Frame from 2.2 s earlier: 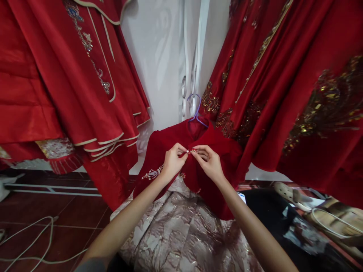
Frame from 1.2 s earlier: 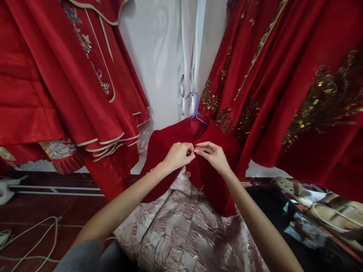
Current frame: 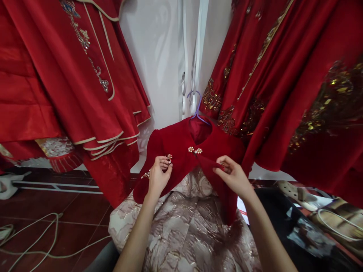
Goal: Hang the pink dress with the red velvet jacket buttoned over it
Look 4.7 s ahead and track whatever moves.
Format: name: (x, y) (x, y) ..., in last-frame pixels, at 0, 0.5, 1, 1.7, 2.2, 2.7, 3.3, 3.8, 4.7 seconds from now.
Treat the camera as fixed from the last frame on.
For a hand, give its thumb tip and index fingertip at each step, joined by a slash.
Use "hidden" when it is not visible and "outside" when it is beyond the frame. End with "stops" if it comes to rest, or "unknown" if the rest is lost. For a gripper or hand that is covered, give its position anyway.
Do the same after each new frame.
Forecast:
left hand: (172, 164)/(168, 160) (174, 162)/(173, 159) (173, 164)/(174, 161) (176, 164)/(175, 161) (162, 165)/(162, 161) (161, 182)/(162, 177) (164, 177)/(163, 177) (176, 182)/(177, 180) (174, 183)/(174, 180)
right hand: (213, 169)/(218, 166) (182, 168)/(184, 164) (179, 164)/(179, 162) (180, 161)/(179, 159) (193, 168)/(189, 165) (197, 185)/(195, 178) (196, 183)/(196, 180) (196, 191)/(195, 187) (178, 179)/(179, 180)

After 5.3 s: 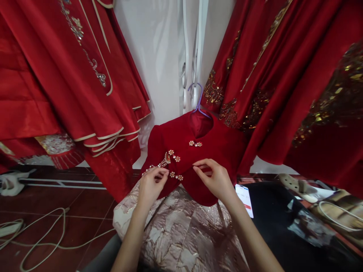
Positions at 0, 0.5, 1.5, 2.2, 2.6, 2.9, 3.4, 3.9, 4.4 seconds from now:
left hand: (168, 174)/(168, 173) (178, 178)/(178, 178) (174, 158)/(175, 154) (178, 157)/(177, 158) (186, 153)/(185, 155) (194, 143)/(194, 140) (199, 146)/(196, 145) (197, 148)/(198, 147) (195, 145)/(199, 147)
right hand: (196, 169)/(194, 167) (185, 179)/(185, 176) (191, 190)/(193, 187) (189, 188)/(192, 186) (198, 201)/(198, 200) (199, 195)/(196, 192) (198, 195)/(194, 191) (199, 199)/(193, 199) (204, 159)/(203, 159)

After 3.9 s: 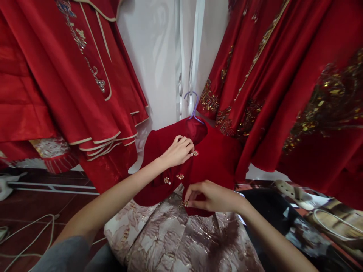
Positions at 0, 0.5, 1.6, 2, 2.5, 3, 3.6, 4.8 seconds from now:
red velvet jacket: (189, 165) (189, 167) (185, 137) (145, 162) (133, 187) stops
pink brocade dress: (181, 236) (181, 236) (181, 236) (187, 213) (187, 215) (186, 215) (186, 225) (188, 227)
left hand: (193, 154)/(193, 153) (191, 152)/(194, 154) (150, 132)/(152, 129) (146, 142)/(147, 142) (164, 143)/(161, 130) (152, 146)/(150, 151) (196, 163)/(195, 164) (205, 173)/(201, 175)
right hand: (192, 206)/(186, 206) (198, 165)/(197, 166) (216, 145)/(229, 132) (230, 151)/(232, 143) (235, 159)/(244, 136) (235, 175)/(235, 164) (232, 170)/(231, 169) (256, 144)/(256, 143)

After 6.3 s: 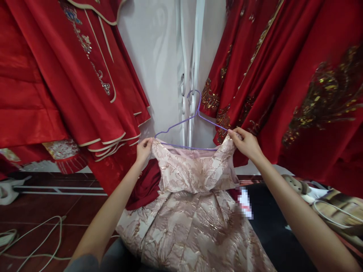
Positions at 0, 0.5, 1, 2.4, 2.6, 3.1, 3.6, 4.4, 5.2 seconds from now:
red velvet jacket: (145, 187) (145, 187) (142, 179) (188, 133) (189, 134) (194, 139) (196, 141) (196, 141) (196, 144)
pink brocade dress: (193, 208) (196, 207) (193, 205) (189, 224) stops
left hand: (153, 137)/(154, 138) (164, 129)/(164, 131) (153, 156)/(149, 156) (162, 108)/(163, 108) (162, 110)/(161, 110) (156, 132)/(153, 130) (161, 136)/(159, 136) (171, 134)/(167, 136) (177, 147)/(173, 142)
right hand: (230, 131)/(231, 138) (220, 129)/(221, 134) (220, 126)/(221, 135) (218, 126)/(212, 122) (239, 128)/(229, 124) (268, 139)/(261, 134) (251, 147)/(250, 145) (222, 164)/(219, 168) (199, 154)/(209, 144)

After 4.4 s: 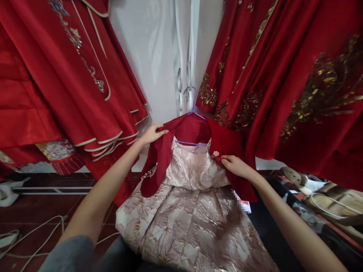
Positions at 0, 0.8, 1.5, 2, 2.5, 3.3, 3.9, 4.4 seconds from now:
red velvet jacket: (194, 138) (194, 141) (190, 151) (190, 154) (190, 156) (189, 157) (190, 155) (187, 153)
left hand: (168, 131)/(165, 133) (175, 144)/(171, 140) (182, 151)/(187, 142) (182, 154)/(189, 148) (193, 149)/(193, 149) (194, 151)/(194, 152) (188, 156)/(191, 156) (190, 161)/(195, 157)
right hand: (221, 160)/(218, 165) (197, 151)/(207, 140) (193, 151)/(195, 145) (196, 150)/(196, 148) (198, 148)/(197, 147) (197, 150)/(200, 141) (196, 167)/(198, 153) (208, 156)/(207, 152)

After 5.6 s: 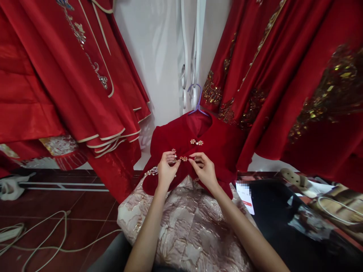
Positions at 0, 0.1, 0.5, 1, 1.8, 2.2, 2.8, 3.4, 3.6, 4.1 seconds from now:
left hand: (180, 160)/(174, 154) (178, 159)/(175, 154) (179, 159)/(176, 153) (176, 160)/(176, 153) (180, 157)/(177, 154) (179, 157)/(178, 154) (173, 159)/(170, 154) (170, 178)/(176, 173) (173, 177)/(176, 176) (174, 177)/(175, 177)
right hand: (191, 160)/(191, 157) (188, 157)/(188, 155) (186, 156)/(185, 152) (186, 154)/(185, 150) (182, 154)/(181, 154) (183, 155)/(181, 154) (193, 165)/(190, 158) (196, 181)/(197, 178) (196, 181)/(200, 179) (179, 175)/(182, 174)

